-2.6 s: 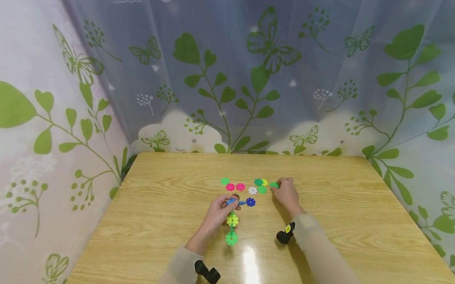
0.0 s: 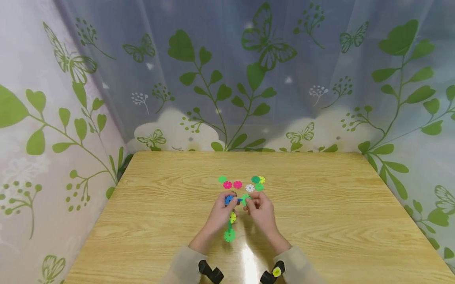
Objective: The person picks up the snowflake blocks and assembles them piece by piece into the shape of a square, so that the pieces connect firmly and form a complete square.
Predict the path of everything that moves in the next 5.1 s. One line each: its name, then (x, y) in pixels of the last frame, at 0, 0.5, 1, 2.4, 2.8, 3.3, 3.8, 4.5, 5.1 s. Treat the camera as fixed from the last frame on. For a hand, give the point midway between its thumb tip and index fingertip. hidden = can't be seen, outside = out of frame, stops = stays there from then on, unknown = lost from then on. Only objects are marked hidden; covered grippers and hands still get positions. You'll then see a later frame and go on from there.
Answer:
light green snowflake block: (245, 199) (242, 197) (240, 198) (238, 201) stops

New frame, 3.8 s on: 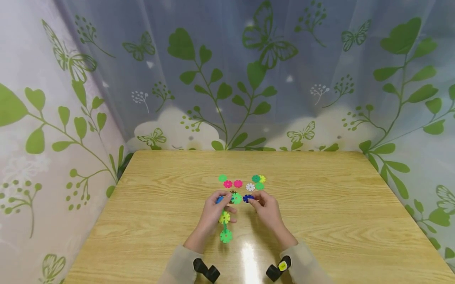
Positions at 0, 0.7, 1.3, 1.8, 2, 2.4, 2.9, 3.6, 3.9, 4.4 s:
right hand: (248, 196) (248, 196) (246, 197) (247, 195) (247, 195) (245, 197) (247, 197) (261, 187) stops

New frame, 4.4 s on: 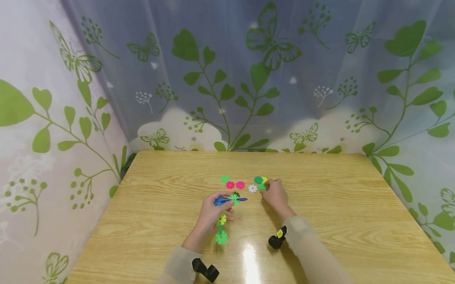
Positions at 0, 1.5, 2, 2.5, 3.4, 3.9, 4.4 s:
light green snowflake block: (262, 187) (258, 195) (253, 198) (251, 200) (246, 204) stops
right hand: (261, 186) (258, 192) (253, 193) (251, 194) (247, 200) stops

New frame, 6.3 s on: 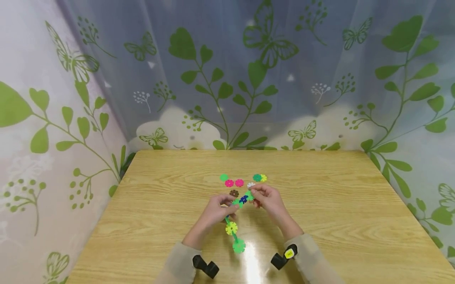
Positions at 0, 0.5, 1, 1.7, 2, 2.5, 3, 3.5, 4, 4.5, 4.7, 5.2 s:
light green snowflake block: (238, 203) (234, 212) (233, 214) (230, 210) (230, 209) (227, 208) (228, 207) (228, 206) (230, 208) stops
light green snowflake block: (249, 196) (243, 199) (239, 198) (235, 193) stops
white snowflake block: (251, 185) (251, 185) (251, 185) (251, 185) (251, 186) (251, 188) (248, 190) (245, 191) (242, 193) stops
left hand: (239, 200) (243, 197) (240, 193) (235, 189) stops
right hand: (249, 188) (243, 193) (244, 192) (254, 183) (251, 183) (251, 186) (248, 188) (245, 191) (243, 193) stops

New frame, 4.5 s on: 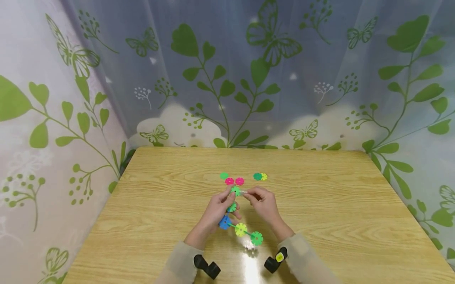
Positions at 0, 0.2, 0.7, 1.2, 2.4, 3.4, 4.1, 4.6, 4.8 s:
right hand: (244, 192) (243, 193) (241, 192) (241, 193) (239, 194) (257, 176) (256, 173) (255, 178) (254, 181)

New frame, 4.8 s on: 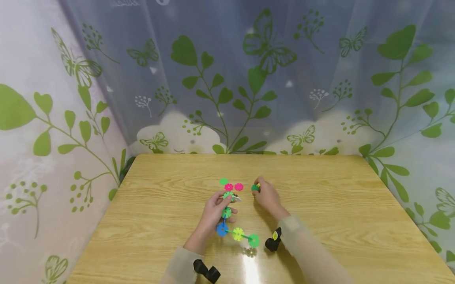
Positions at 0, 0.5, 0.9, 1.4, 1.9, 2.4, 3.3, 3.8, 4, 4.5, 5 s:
light green snowflake block: (227, 213) (226, 213) (226, 212) (228, 215) (231, 220) (228, 220) (223, 221) stops
light green snowflake block: (228, 196) (228, 196) (227, 196) (227, 198) (228, 200) (226, 202) (222, 203) stops
dark green snowflake block: (255, 189) (246, 200) (245, 200) (244, 200) (243, 200) (241, 202) (237, 204) stops
right hand: (253, 186) (247, 195) (245, 194) (245, 195) (243, 197) (242, 198) (250, 191) (260, 186) (262, 184) stops

